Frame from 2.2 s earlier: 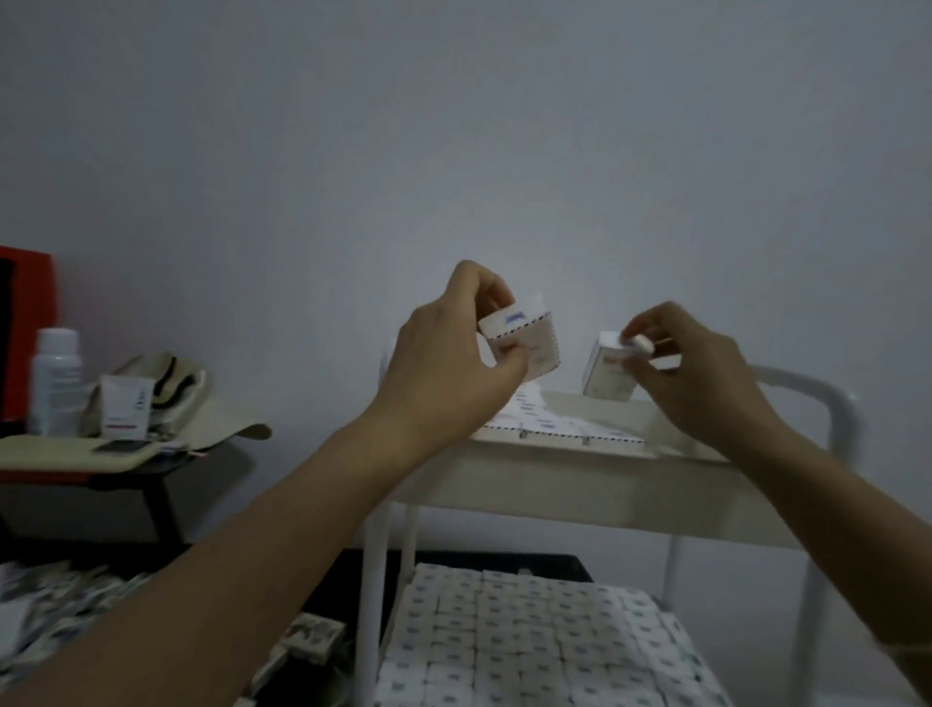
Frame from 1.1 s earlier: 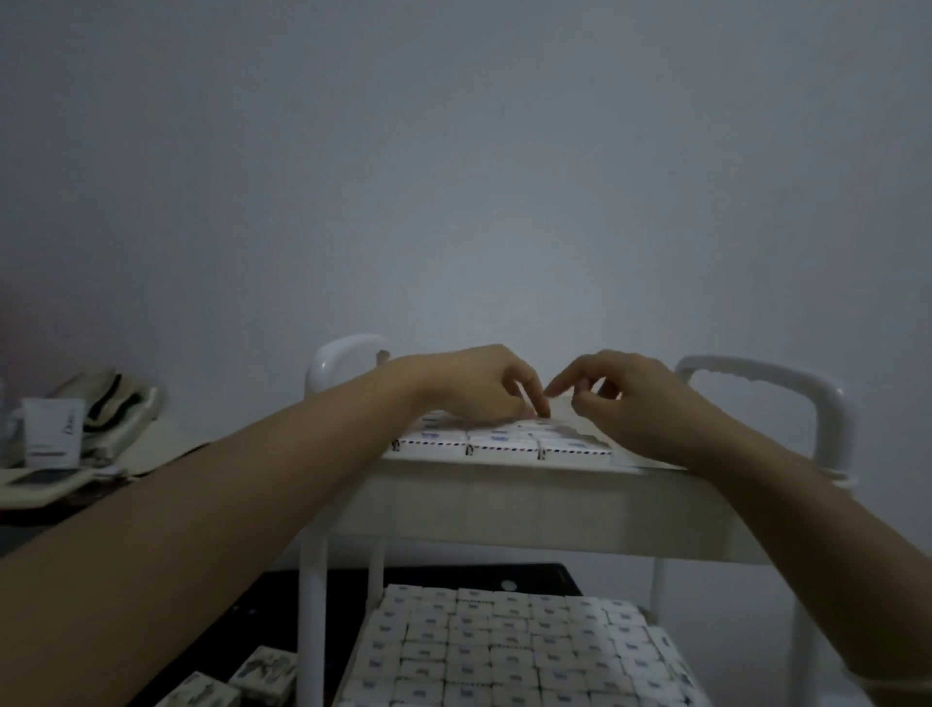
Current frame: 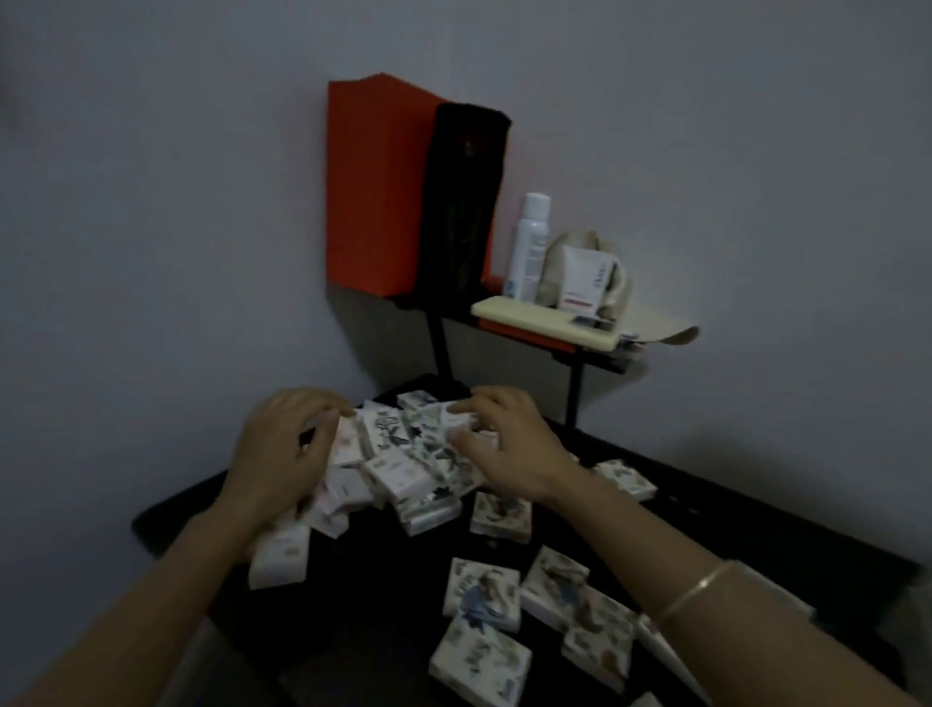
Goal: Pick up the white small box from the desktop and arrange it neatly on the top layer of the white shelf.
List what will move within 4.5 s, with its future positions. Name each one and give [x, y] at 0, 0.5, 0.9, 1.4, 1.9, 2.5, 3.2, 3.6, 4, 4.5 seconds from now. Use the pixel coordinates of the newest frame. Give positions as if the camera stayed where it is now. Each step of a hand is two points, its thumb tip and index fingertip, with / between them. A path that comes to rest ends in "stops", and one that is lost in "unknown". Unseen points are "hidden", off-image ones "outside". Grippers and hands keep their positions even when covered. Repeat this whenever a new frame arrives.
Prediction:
small white box with striped edges: [345, 487] [338, 462] [359, 491] [396, 514] [398, 513] [457, 489] hidden hidden outside outside
small white box with striped edges: [398, 474] [407, 493] [462, 550] [518, 621] [518, 621] [529, 638] hidden hidden outside outside
small white box with striped edges: hidden [359, 508] [417, 569] [463, 619] [463, 619] [463, 619] hidden hidden hidden hidden
small white box with striped edges: hidden [332, 505] [380, 539] [426, 585] stops
pile of small printed boxes: [400, 464] [381, 472] [422, 504] [503, 549] stops
left hand: [333, 408]/[348, 418] [342, 409]/[354, 418] [364, 431]/[384, 436] [385, 444]/[406, 441] [410, 526]/[394, 498] [467, 521]/[475, 455] unknown
right hand: [449, 423]/[446, 408] [355, 423]/[365, 408] [403, 463]/[410, 436] [472, 495]/[468, 483] [515, 507]/[480, 515] [514, 640]/[532, 579] unknown

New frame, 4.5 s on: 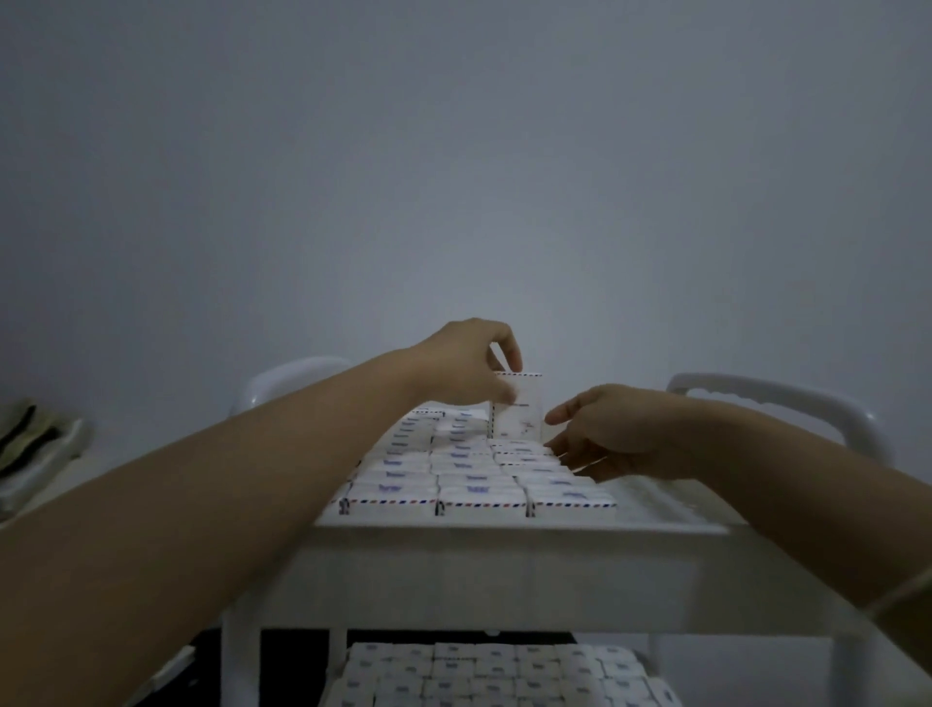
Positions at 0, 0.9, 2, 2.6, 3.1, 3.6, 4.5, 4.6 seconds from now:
small white box with striped edges: hidden hidden hidden outside outside [80, 590] [459, 327] [463, 336]
small white box with striped edges: hidden hidden outside outside outside [305, 402] [518, 403] [517, 414]
left hand: [519, 394]/[521, 366] [122, 549]/[168, 600] unknown
right hand: [565, 433]/[545, 419] [211, 483]/[177, 477] outside outside outside [345, 395]/[280, 413] [518, 399]/[528, 387] [516, 414]/[521, 406]

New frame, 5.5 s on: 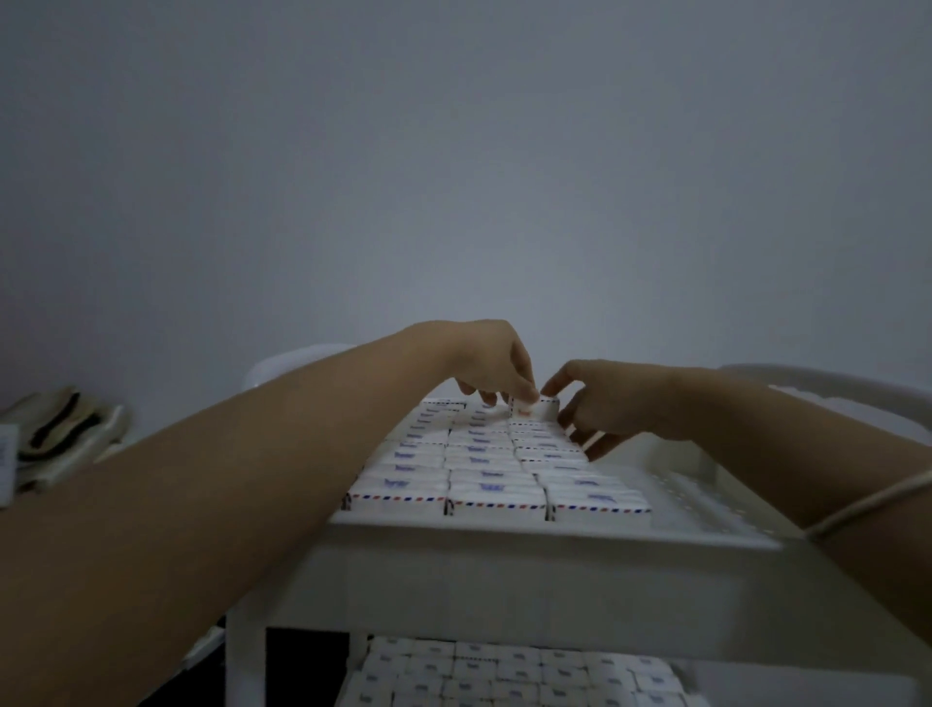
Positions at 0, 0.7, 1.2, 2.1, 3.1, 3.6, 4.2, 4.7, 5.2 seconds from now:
small white box with striped edges: hidden hidden hidden outside outside outside [464, 287] [519, 341] [536, 381]
small white box with striped edges: outside outside outside outside outside [66, 352] [553, 360] [529, 409] [534, 416]
left hand: [539, 389]/[531, 393] [301, 301]/[365, 309] outside outside outside outside [478, 275]/[455, 265] [519, 329]/[509, 315] [537, 370]/[533, 351]
right hand: [575, 418]/[542, 391] [387, 313]/[386, 353] outside outside outside [114, 331]/[91, 254] [559, 340]/[546, 318] [540, 412]/[530, 405] [578, 406]/[566, 383]

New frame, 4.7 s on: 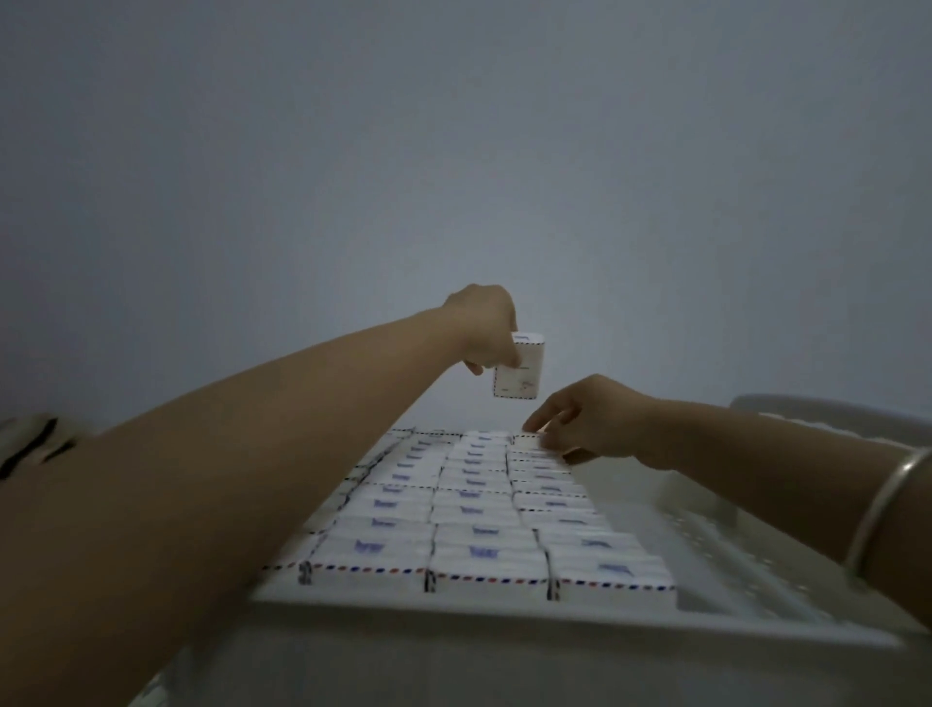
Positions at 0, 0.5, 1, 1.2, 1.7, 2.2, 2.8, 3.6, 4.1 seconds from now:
small white box with striped edges: [518, 366] [537, 410] [535, 425] [532, 441] hidden hidden hidden hidden hidden
left hand: [519, 354]/[508, 338] [538, 397]/[533, 377] [531, 417]/[531, 406] [508, 381]/[527, 389] [86, 522]/[119, 561] outside outside outside outside
right hand: [542, 445]/[531, 436] [582, 437]/[570, 411] [579, 461]/[545, 400] [593, 469]/[538, 432] [138, 429]/[156, 387] outside outside outside outside

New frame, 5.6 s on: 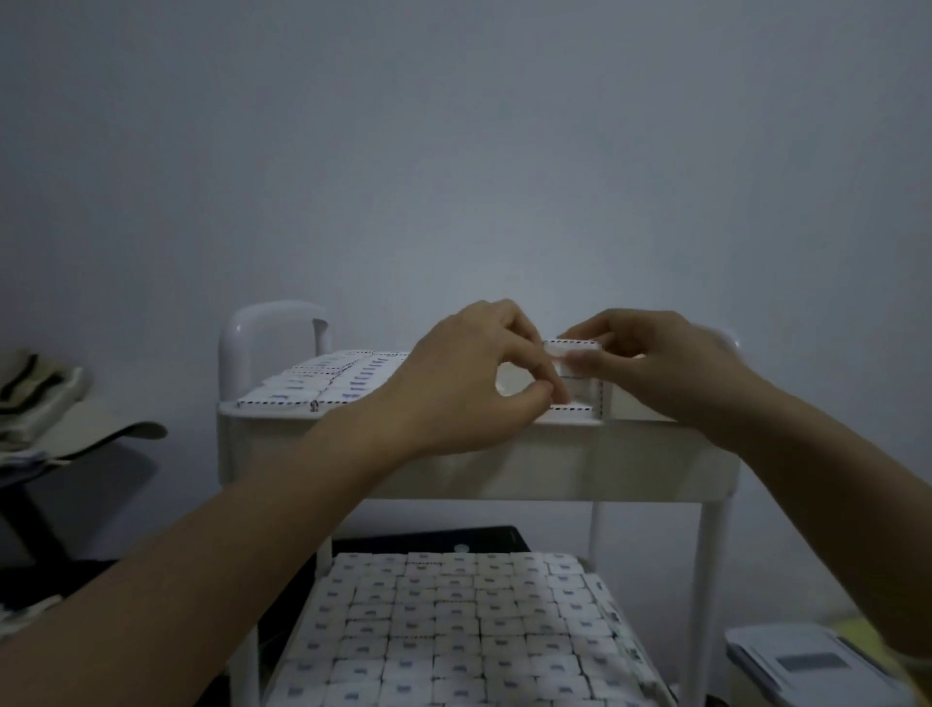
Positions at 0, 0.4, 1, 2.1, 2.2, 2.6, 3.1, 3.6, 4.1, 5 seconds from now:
small white box with striped edges: [572, 372] [565, 400] hidden hidden hidden hidden hidden hidden hidden hidden
small white box with striped edges: hidden hidden hidden outside outside outside outside outside [352, 429] [549, 379]
small white box with striped edges: hidden hidden hidden [20, 697] [32, 680] [14, 686] [21, 700] [116, 535] [551, 290] [579, 344]
left hand: [551, 379]/[576, 395] [402, 370]/[441, 362] outside outside outside outside outside outside [386, 415]/[393, 404] [548, 374]/[550, 363]
right hand: [562, 347]/[558, 342] [544, 377]/[525, 392] outside outside/[59, 667] [23, 704]/[68, 650] [36, 685]/[35, 646] outside/[26, 618] [133, 541]/[57, 458] [496, 281]/[542, 248] [573, 336]/[577, 310]

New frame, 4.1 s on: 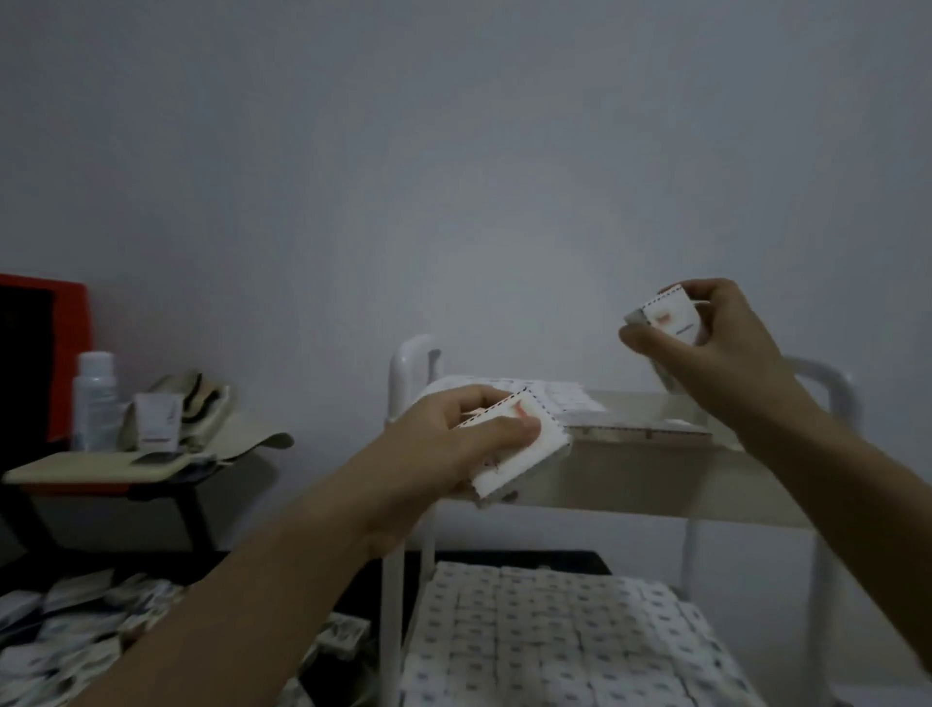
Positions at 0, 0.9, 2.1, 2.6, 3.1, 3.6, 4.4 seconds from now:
small white box with striped edges: [513, 442] [658, 406] hidden hidden hidden hidden hidden
small white box with striped edges: [670, 328] [682, 373] hidden hidden hidden hidden hidden
small white box with striped edges: outside outside outside outside outside outside [59, 560]
small white box with striped edges: hidden hidden hidden outside outside outside [176, 504]
left hand: [547, 430]/[542, 422] [657, 401]/[659, 391] [219, 560]/[224, 565] outside outside outside [96, 550]/[90, 496]
right hand: [622, 321]/[658, 291] [676, 367]/[679, 342] [241, 567]/[218, 564] [114, 650]/[67, 667] outside outside/[9, 692] [167, 492]/[167, 474]

